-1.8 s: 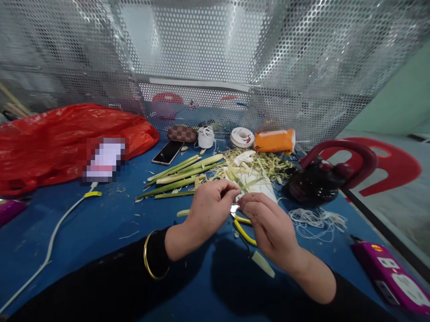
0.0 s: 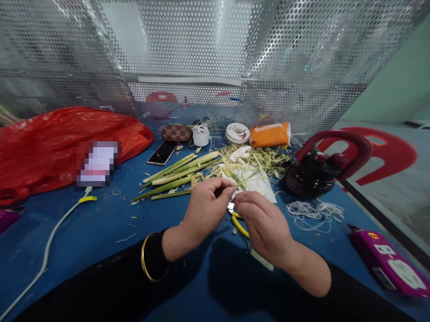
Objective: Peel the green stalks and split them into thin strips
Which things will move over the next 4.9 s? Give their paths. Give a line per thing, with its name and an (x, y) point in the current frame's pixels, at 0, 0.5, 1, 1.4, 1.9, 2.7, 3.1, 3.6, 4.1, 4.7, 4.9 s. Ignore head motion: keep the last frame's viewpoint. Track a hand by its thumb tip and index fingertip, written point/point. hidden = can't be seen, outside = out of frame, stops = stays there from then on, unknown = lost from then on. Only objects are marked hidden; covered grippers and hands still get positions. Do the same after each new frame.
bunch of thin green strips: (234, 196) (239, 202) (239, 192) (237, 195) (240, 195) (203, 273) (190, 269) (209, 266) (201, 274) (198, 270) (197, 266)
left hand: (234, 188)/(238, 191) (235, 206)/(241, 213) (244, 193)/(241, 196) (237, 196)/(239, 199) (245, 193)/(240, 195) (234, 206)/(234, 200) (213, 221)/(214, 217) (205, 228)/(207, 218) (199, 266)/(217, 266) (205, 232)/(209, 230) (207, 238)/(210, 237)
right hand: (246, 212)/(232, 218) (250, 201)/(243, 209) (239, 201)/(245, 208) (247, 204)/(237, 211) (243, 199)/(248, 206) (249, 220)/(245, 232) (221, 225)/(220, 237) (218, 226)/(218, 235) stops

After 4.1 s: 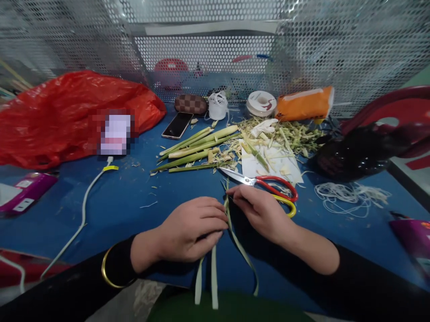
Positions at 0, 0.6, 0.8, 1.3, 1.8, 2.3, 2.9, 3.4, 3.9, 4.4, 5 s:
bunch of thin green strips: (222, 241) (218, 237) (216, 234) (213, 233) stops
left hand: (220, 234)/(239, 236) (224, 205)/(228, 203) (226, 210)/(228, 210) (225, 205)/(224, 209) (224, 201)/(223, 205) (222, 206)/(223, 204) (219, 183)/(217, 185) (203, 179)/(197, 171) (221, 185)/(218, 197) stops
right hand: (238, 199)/(238, 207) (237, 200)/(235, 207) (237, 198)/(236, 207) (237, 200)/(235, 209) (234, 208)/(225, 208) stops

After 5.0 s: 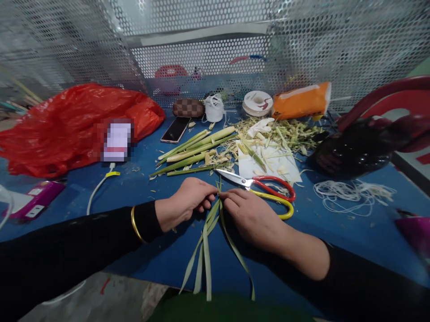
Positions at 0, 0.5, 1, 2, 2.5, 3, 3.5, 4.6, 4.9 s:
bunch of thin green strips: (210, 233) (210, 231) (208, 231) (208, 233) (209, 230) (210, 226) stops
left hand: (220, 188)/(214, 196) (219, 188)/(218, 190) (217, 185)/(217, 189) (224, 198)/(227, 202) (227, 190)/(225, 196) (226, 191)/(224, 189) (225, 191)/(224, 190) (223, 187)/(224, 187) (224, 186)/(225, 188)
right hand: (231, 210)/(223, 209) (232, 210)/(223, 209) (230, 210)/(224, 212) (227, 185)/(226, 191) (227, 195)/(232, 198) (228, 197)/(230, 201) (233, 189)/(224, 186) (231, 186)/(222, 185) (234, 185)/(228, 186)

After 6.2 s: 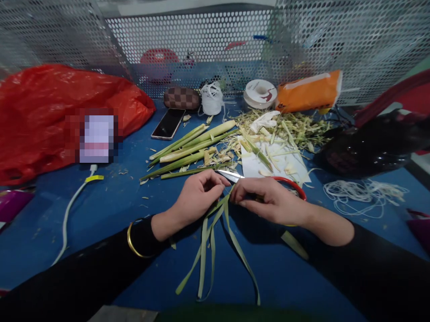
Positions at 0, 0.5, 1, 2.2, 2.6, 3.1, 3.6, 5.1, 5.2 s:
left hand: (225, 187)/(222, 191) (223, 193)/(226, 198) (225, 193)/(226, 197) (232, 194)/(230, 196) (234, 190)/(230, 194) (233, 194)/(226, 193) (232, 195)/(228, 192) (222, 185)/(229, 182) (221, 185)/(229, 180)
right hand: (243, 203)/(241, 207) (244, 202)/(240, 209) (238, 195)/(242, 202) (237, 194)/(237, 196) (236, 194)/(237, 200) (235, 200)/(236, 205) (240, 190)/(230, 185) (242, 192)/(239, 196) (244, 194)/(241, 198)

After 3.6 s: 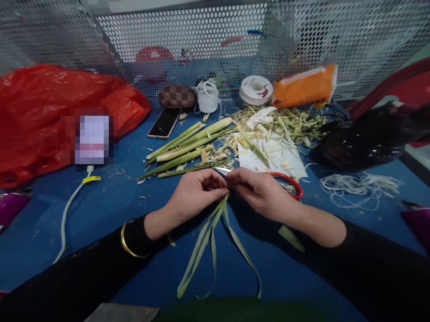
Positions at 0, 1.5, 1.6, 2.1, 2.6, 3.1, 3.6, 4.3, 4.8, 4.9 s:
bunch of thin green strips: (214, 229) (213, 227) (213, 227) (213, 228) (211, 231) (210, 229) (209, 243) (216, 251) (200, 249) (200, 252)
left hand: (229, 192)/(225, 189) (219, 182)/(226, 179) (218, 182)/(225, 177) (225, 182)/(224, 171) (229, 185)/(230, 176) (224, 186)/(228, 178) (233, 182)/(228, 166) (242, 183)/(231, 157) (230, 191)/(236, 188) (229, 193)/(235, 194)
right hand: (237, 186)/(226, 182) (239, 189)/(236, 193) (241, 190)/(238, 194) (239, 200)/(239, 204) (237, 198)/(237, 206) (239, 197)/(237, 206) (224, 195)/(225, 192) (247, 174)/(247, 177) (237, 181)/(240, 184) (235, 181)/(238, 184)

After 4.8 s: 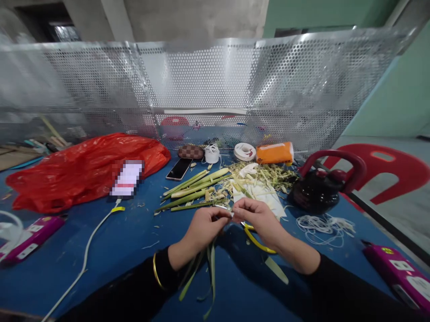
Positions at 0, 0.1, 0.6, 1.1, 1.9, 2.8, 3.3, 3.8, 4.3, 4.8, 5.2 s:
bunch of thin green strips: (207, 255) (207, 257) (206, 252) (202, 249) (214, 240) (219, 242) (219, 242) (220, 241) (222, 243) (230, 210) (206, 191)
red and yellow handled scissors: (250, 231) (250, 231) (248, 222) (262, 218) (253, 235) (253, 235) (253, 234) (279, 225) (286, 253) (281, 246) hidden
left hand: (228, 220)/(232, 219) (228, 222)/(232, 224) (224, 219)/(224, 220) (218, 208)/(215, 211) (213, 200)/(213, 206) (219, 205)/(218, 210) (219, 206)/(219, 211) (214, 192)/(210, 199) (232, 206)/(227, 211) (240, 184)/(234, 185) (216, 169)/(211, 172)
right hand: (231, 209)/(234, 213) (230, 209)/(233, 213) (268, 235)/(249, 216) (265, 229)/(254, 208) (256, 224)/(250, 243) (248, 227)/(241, 240) (248, 228)/(243, 241) (279, 239)/(272, 213) (296, 262)/(275, 232) (245, 183)/(243, 186) (239, 159)/(245, 155)

